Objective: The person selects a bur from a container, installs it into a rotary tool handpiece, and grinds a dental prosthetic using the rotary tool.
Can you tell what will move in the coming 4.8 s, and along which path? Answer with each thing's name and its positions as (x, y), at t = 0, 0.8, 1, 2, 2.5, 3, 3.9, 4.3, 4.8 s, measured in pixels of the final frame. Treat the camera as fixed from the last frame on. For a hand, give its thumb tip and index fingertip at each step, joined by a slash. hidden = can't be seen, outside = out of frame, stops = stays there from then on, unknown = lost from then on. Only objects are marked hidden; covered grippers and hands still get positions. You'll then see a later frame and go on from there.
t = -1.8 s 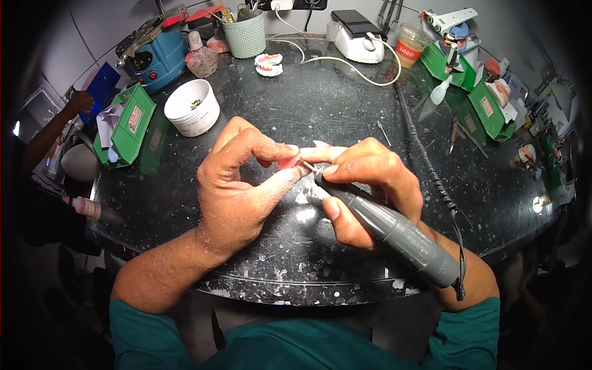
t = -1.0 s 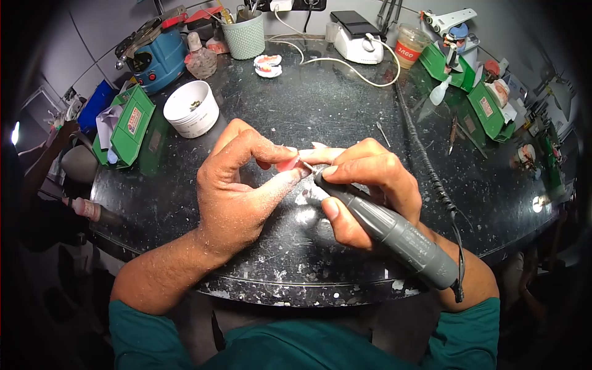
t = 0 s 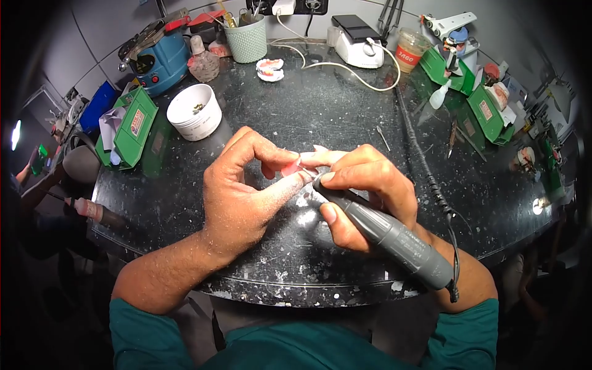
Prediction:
gray corded rotary handpiece: (385, 231) (374, 214) (385, 202) (383, 232) (383, 228) (387, 222) (388, 215) stops
small pink dental prosthetic: (291, 168) (303, 178) (304, 168) (301, 166) (300, 166) stops
left hand: (303, 176)/(290, 166) (300, 179)/(304, 150) (310, 186)/(298, 130) (292, 178)/(298, 158) (292, 178)/(298, 158) (293, 178)/(296, 156) (293, 173)/(294, 156) stops
right hand: (325, 208)/(329, 178) (310, 192)/(318, 163) (319, 181)/(325, 157) (326, 217)/(337, 182) (324, 215)/(332, 182) (324, 208)/(328, 176) (326, 202)/(331, 171) stops

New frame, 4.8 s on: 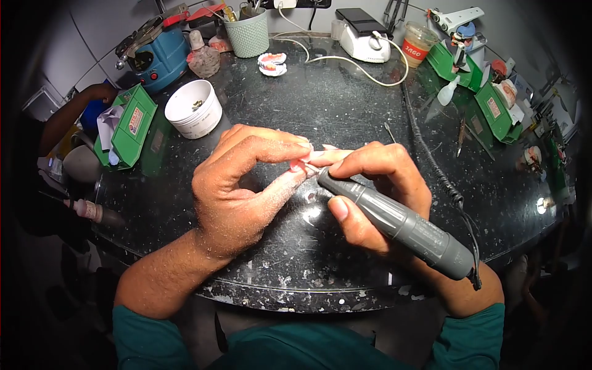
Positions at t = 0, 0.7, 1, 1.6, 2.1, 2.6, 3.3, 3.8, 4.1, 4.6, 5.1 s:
gray corded rotary handpiece: (397, 221) (396, 222) (397, 221) (402, 219) (403, 218) (400, 218) (411, 222) (406, 220) (406, 220) (405, 223) (396, 227)
small pink dental prosthetic: (300, 164) (300, 164) (301, 163) (301, 161) (300, 162) (299, 160) (303, 144) (310, 153) (312, 153) (301, 144) (307, 155)
left hand: (295, 173)/(298, 154) (294, 173)/(299, 154) (296, 174)/(299, 155) (303, 178)/(295, 154) (303, 178)/(298, 154) (302, 178)/(297, 153) (300, 159)/(294, 127) (302, 167)/(301, 139) (302, 165)/(307, 136) (294, 156)/(295, 127) (302, 176)/(301, 141)
right hand: (328, 206)/(339, 171) (328, 207)/(334, 173) (330, 213)/(338, 173) (337, 205)/(341, 169) (337, 204)/(340, 171) (335, 201)/(340, 167) (348, 205)/(361, 163) (343, 201)/(355, 161) (345, 204)/(357, 163) (338, 212)/(350, 168) (333, 203)/(347, 167)

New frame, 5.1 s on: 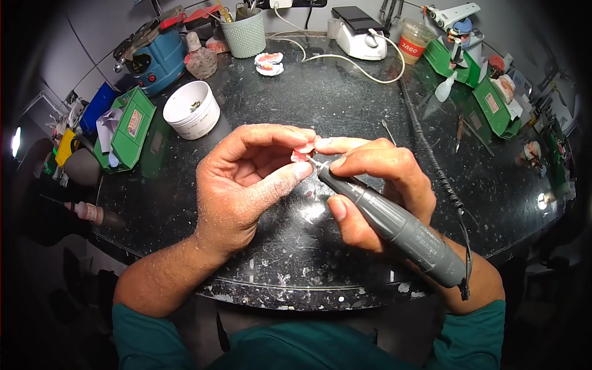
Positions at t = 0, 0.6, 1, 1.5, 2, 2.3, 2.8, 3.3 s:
gray corded rotary handpiece: (392, 223) (395, 215) (399, 211) (397, 210) (399, 212) (395, 212) (396, 217) (403, 214)

